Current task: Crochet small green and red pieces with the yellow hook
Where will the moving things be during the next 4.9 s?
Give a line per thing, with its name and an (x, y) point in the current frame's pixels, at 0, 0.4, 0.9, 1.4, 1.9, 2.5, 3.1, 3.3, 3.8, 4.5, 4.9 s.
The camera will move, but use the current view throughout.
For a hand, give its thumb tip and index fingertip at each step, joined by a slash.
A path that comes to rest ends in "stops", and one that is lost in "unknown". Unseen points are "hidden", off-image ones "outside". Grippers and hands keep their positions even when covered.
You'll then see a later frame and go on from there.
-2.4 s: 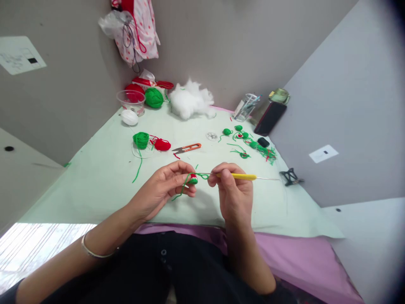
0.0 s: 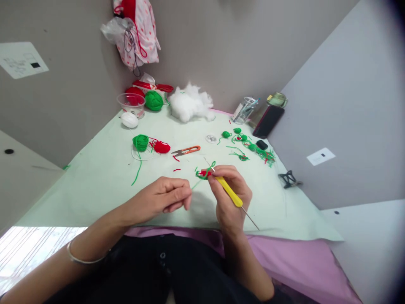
yellow crochet hook: (230, 192) (235, 190) (224, 204) (224, 204) (238, 192) (231, 222) (229, 243) (231, 235) (240, 204) (221, 234) (244, 210)
small green and red crochet piece: (204, 174) (212, 170) (194, 184) (195, 182) (197, 182) (194, 180) (192, 177) (191, 178) (190, 178) (190, 179) (192, 182)
left hand: (194, 188)/(186, 210) (165, 185)/(150, 217) (166, 156)/(174, 173) (199, 181)/(200, 157) (199, 178)/(191, 149) (198, 180)/(190, 151) (190, 182)/(186, 153) (189, 183)/(186, 157) (185, 183)/(189, 162) (191, 180)/(190, 162) (195, 182)/(193, 160)
right hand: (211, 177)/(213, 177) (217, 172)/(219, 177) (201, 188)/(200, 191) (200, 190)/(199, 186) (213, 184)/(206, 182) (204, 191)/(197, 187) (201, 212)/(198, 202) (202, 208)/(196, 197) (210, 192)/(200, 190) (200, 197)/(187, 197) (208, 195)/(197, 195)

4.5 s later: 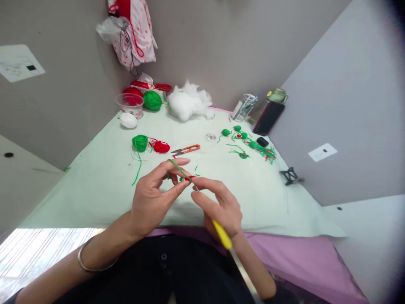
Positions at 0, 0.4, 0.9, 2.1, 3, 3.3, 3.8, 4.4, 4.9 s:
yellow crochet hook: (221, 233) (244, 208) (232, 216) hidden (241, 196) (239, 188) (235, 190) (244, 184) (240, 186)
small green and red crochet piece: (189, 178) (192, 182) (188, 177) (196, 189) (187, 179) (194, 186) (197, 187) (195, 188) (198, 191)
left hand: (190, 180)/(189, 161) (194, 181)/(192, 159) (191, 179)/(187, 157) (199, 188)/(198, 160) (187, 182)/(194, 171) (196, 188)/(200, 167) (199, 183)/(200, 163) (200, 180)/(199, 161) (202, 183)/(203, 164)
right hand: (200, 197)/(186, 196) (208, 194)/(196, 194) (202, 196)/(190, 196) unknown

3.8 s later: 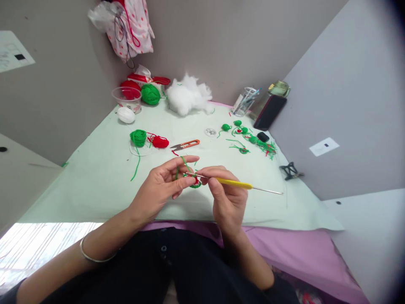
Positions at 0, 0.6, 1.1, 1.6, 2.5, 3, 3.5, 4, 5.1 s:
yellow crochet hook: (235, 183) (244, 177) (240, 179) (240, 189) (232, 182) (231, 167) (232, 174) (232, 188) (237, 184)
small green and red crochet piece: (196, 182) (194, 182) (197, 185) (192, 180) (195, 186) (204, 183) (197, 180) (191, 178) (202, 182)
left hand: (198, 177)/(199, 157) (198, 174)/(198, 155) (200, 177)/(202, 158) (199, 171)/(202, 161) (203, 178)/(201, 155) (171, 143)/(178, 143) (197, 178)/(193, 161) (200, 172)/(193, 144) (204, 179)/(214, 176)
right hand: (210, 179)/(203, 175) (221, 176)/(212, 174) (219, 174)/(212, 172) (212, 179)/(204, 173) (210, 176)/(203, 173) (218, 165)/(212, 167) (211, 172)/(204, 169) (207, 178)/(200, 172) (213, 176)/(208, 172)

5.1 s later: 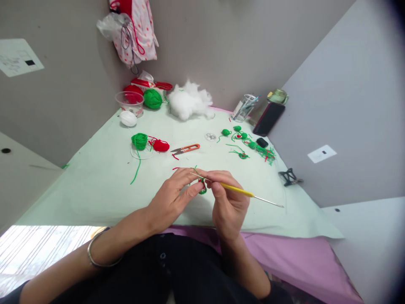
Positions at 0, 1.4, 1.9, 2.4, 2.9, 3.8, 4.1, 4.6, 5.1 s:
yellow crochet hook: (237, 190) (241, 188) (213, 210) (243, 184) (205, 212) (218, 212) (243, 195) (235, 194) (271, 158)
small green and red crochet piece: (202, 187) (197, 191) (196, 189) (195, 194) (194, 193) (198, 195) (193, 192) (194, 196) (188, 187)
left hand: (204, 184)/(214, 182) (204, 181)/(204, 162) (204, 173)/(205, 164) (204, 181)/(205, 164) (205, 176)/(204, 164) (205, 178)/(205, 165) (201, 178)/(204, 167) (205, 184)/(207, 171) (201, 179)/(201, 174)
right hand: (213, 182)/(208, 177) (218, 180)/(210, 178) (202, 186)/(196, 176) (220, 180)/(212, 179) (201, 187)/(194, 178) (204, 187)/(198, 179) (218, 183)/(211, 179) (214, 185)/(208, 182) (250, 158)/(240, 153)

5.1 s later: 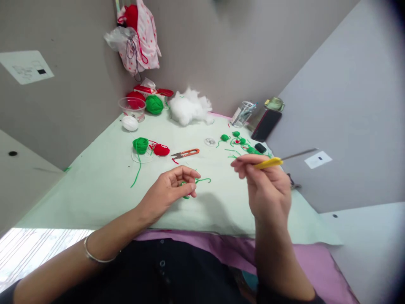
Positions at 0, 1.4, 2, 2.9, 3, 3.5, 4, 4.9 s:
yellow crochet hook: (267, 164) (228, 142) (223, 149) (217, 148) (216, 147) (215, 147) (212, 155) (205, 153)
small green and red crochet piece: (187, 191) (198, 156) (198, 148) (198, 151) (197, 150) (192, 148) (193, 157) (190, 153)
left hand: (200, 184)/(200, 179) (206, 152)/(204, 153) (203, 145)/(194, 149) (198, 148)/(193, 148) (198, 151)/(194, 149) (191, 148)/(187, 151) (192, 154)/(190, 157) (193, 149)/(191, 152)
right hand: (247, 164)/(237, 159) (213, 140)/(209, 148) (204, 147)/(206, 144) (200, 145)/(199, 151) (199, 145)/(198, 153) (197, 146)/(198, 155) (195, 153)/(196, 162) (192, 154)/(194, 162)

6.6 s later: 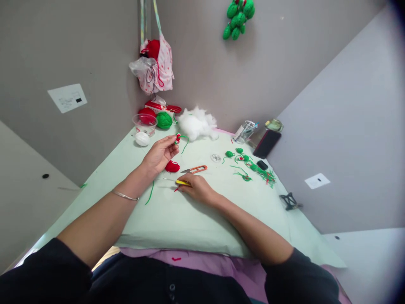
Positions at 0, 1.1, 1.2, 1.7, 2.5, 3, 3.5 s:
yellow crochet hook: (182, 182) (210, 171) (208, 170) (216, 162) (272, 154) (242, 153) (212, 166)
small green and red crochet piece: (178, 139) (185, 150) (185, 150) (187, 153) (195, 160) (205, 171) (202, 169)
left hand: (177, 138)/(175, 137) (186, 148)/(183, 148) (187, 148)/(183, 148) (190, 151)/(187, 152) (198, 159)/(195, 160) (206, 171)/(204, 169) (203, 169)/(200, 165)
right hand: (179, 188)/(176, 187) (210, 175)/(208, 175) (206, 176)/(204, 177) (208, 166)/(206, 167) (258, 154)/(259, 152) (234, 153)/(227, 153) (203, 170)/(201, 171)

